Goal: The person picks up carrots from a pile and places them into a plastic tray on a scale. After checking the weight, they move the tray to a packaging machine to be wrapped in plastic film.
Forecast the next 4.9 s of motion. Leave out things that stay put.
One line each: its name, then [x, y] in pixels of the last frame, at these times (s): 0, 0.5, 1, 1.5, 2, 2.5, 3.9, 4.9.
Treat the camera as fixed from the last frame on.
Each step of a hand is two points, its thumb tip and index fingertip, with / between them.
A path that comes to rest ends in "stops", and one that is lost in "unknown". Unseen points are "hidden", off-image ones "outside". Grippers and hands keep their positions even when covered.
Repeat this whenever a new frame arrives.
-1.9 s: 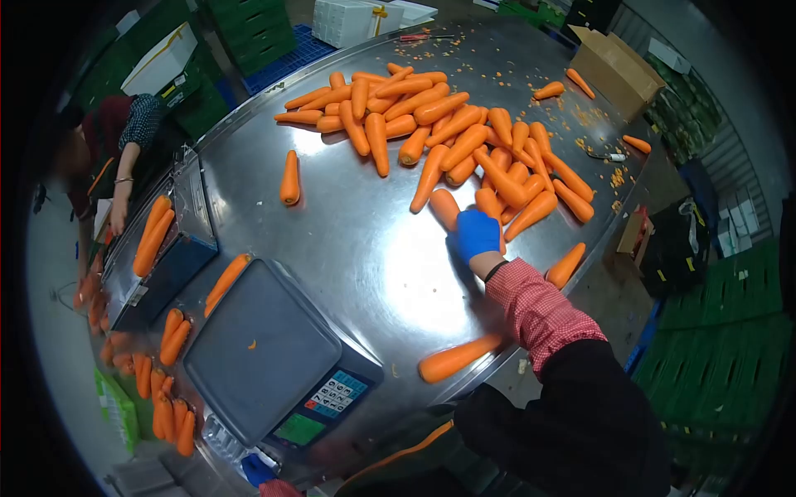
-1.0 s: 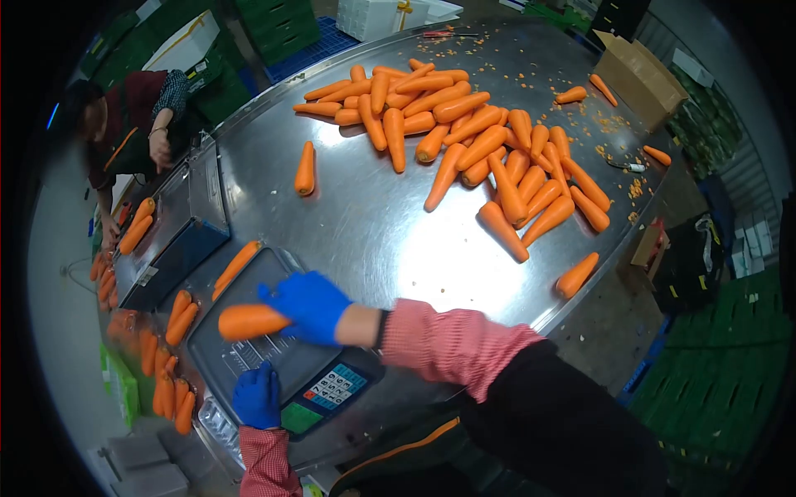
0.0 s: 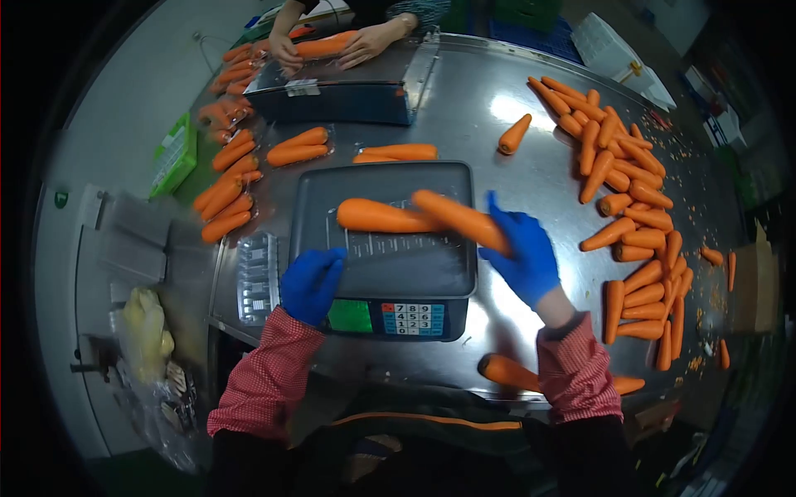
long tapered carrot: [386, 217] [386, 217] [391, 219] [391, 212] [399, 212] [541, 276] [733, 310] [733, 310]
long tapered carrot: [463, 220] [404, 243] stops
blunt orange carrot: [613, 311] [613, 311] [613, 311] [613, 311] [613, 311] [613, 311] [545, 269] [390, 223]
left hand: [339, 264]/[340, 253] [316, 258]/[310, 241] [362, 240]/[351, 203] [354, 225]/[355, 182] [353, 229]/[346, 190] [447, 287]/[464, 241] [399, 313]/[409, 294] [311, 268]/[312, 252]
right hand: [487, 251]/[493, 201] [465, 215]/[470, 193] [472, 225]/[470, 209] [469, 219]/[466, 210] [470, 227]/[471, 208] [606, 267]/[583, 268] [569, 261]/[516, 259] [470, 231]/[474, 218]

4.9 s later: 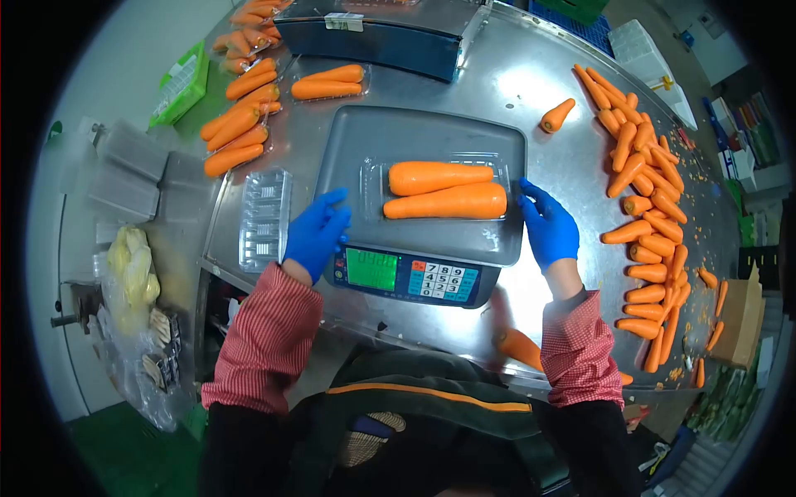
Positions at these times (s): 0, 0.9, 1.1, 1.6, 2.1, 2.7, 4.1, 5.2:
long tapered carrot: [448, 203] [419, 59] [419, 27] [421, 8] [421, 8] [421, 8] [421, 8] hidden
blunt orange carrot: [438, 176] [425, 33] [425, 7] outside outside outside outside hidden
clear plastic tray: [433, 188] [419, 46] [420, 20] [450, 3] [450, 3] [450, 3] [450, 3] hidden
thick orange carrot: [645, 294] [645, 294] [645, 294] [645, 294] [656, 295] [629, 281] outside outside
pointed orange carrot: [627, 232] [627, 232] [627, 232] [627, 232] [627, 232] [627, 232] [606, 234] outside
clear plastic tray: [265, 220] [265, 220] [265, 216] [266, 206] [267, 198] [276, 224] [456, 182] outside
left hand: [345, 213]/[345, 195] [354, 58]/[357, 58] [360, 32]/[363, 33] [275, 161]/[269, 146] [283, 234]/[274, 233] [236, 207]/[230, 197] [414, 227]/[427, 212] [358, 240]/[359, 226]
right hand: [524, 201]/[526, 188] [489, 60]/[486, 60] [482, 32]/[482, 32] [596, 199]/[608, 186] [643, 292]/[661, 306] [616, 287]/[631, 286] [652, 230]/[626, 209] [451, 134]/[444, 118]

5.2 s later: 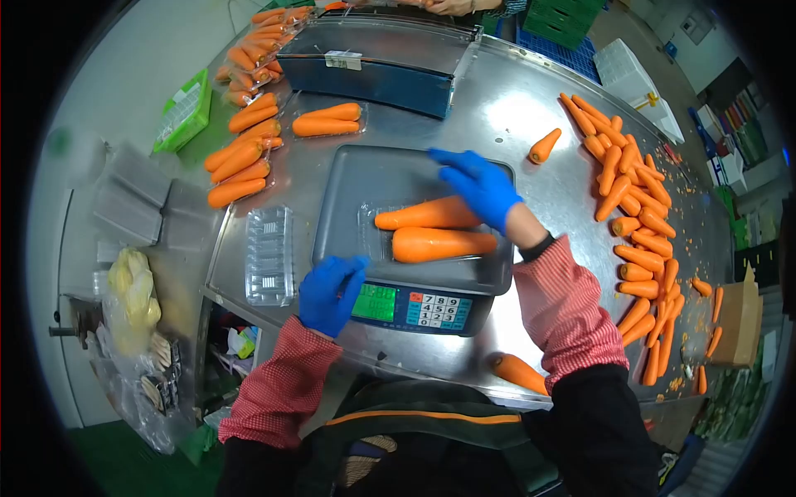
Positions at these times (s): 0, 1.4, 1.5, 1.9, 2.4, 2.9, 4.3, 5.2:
long orange carrot: [634, 314] [634, 314] [634, 314] [634, 314] [628, 317] [621, 297] [441, 244] [434, 240]
slender orange carrot: [638, 331] [638, 331] [638, 331] [638, 331] [638, 331] [638, 331] [565, 238] [436, 215]
clear plastic tray: [269, 255] [269, 255] [269, 255] [293, 245] [278, 248] [296, 265] [454, 234] [431, 231]
left hand: [359, 273]/[360, 260] [365, 64]/[360, 63] [363, 80]/[358, 71] [273, 243]/[256, 239] [281, 269]/[269, 269] [255, 245]/[256, 240] [387, 251]/[389, 214] [354, 248]/[346, 228]
right hand: [443, 174]/[436, 158] [473, 65]/[479, 68] [490, 92]/[494, 86] [612, 283]/[636, 280] [625, 321]/[640, 344] [609, 313]/[620, 309] [562, 255]/[573, 242] [519, 234]/[519, 221]

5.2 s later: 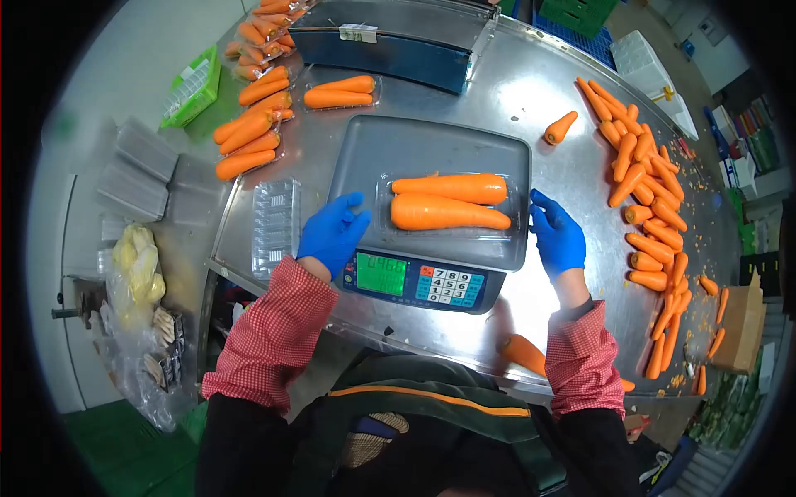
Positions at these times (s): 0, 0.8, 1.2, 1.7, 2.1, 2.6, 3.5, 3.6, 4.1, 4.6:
long orange carrot: [448, 212] [442, 81] [455, 6] [455, 6] [455, 6] hidden hidden hidden hidden hidden
slender orange carrot: [450, 188] [449, 63] [469, 0] [469, 0] [469, 0] hidden hidden hidden hidden hidden
clear plastic tray: [445, 204] [443, 75] [458, 5] [458, 5] [458, 5] hidden hidden hidden hidden hidden
thick conical carrot: [647, 280] [647, 280] [647, 280] [647, 280] [635, 285] [617, 287] [444, 197] stops
clear plastic tray: [275, 226] [275, 226] [275, 226] [285, 203] [275, 208] [338, 239] [505, 210] [498, 211] [480, 198] [478, 195]
large orange carrot: [525, 354] [525, 354] [525, 354] [525, 354] [525, 354] [525, 354] [525, 354] [521, 355] [503, 306] [523, 309]
left hand: [366, 218]/[358, 198] [372, 91]/[378, 84] [385, 41]/[381, 37] [280, 212]/[276, 203] [275, 228]/[267, 225] [272, 197]/[259, 189] [425, 223]/[439, 210] [425, 221]/[436, 208] [415, 227]/[424, 215] [415, 227]/[428, 216]
right hand: [535, 211]/[534, 199] [511, 89]/[512, 95] [491, 46]/[497, 47] [638, 245]/[658, 245] [637, 278]/[637, 278] [609, 302]/[624, 295] [544, 342]/[552, 331] [535, 364]/[542, 352] [532, 317]/[546, 285] [552, 289]/[551, 267]

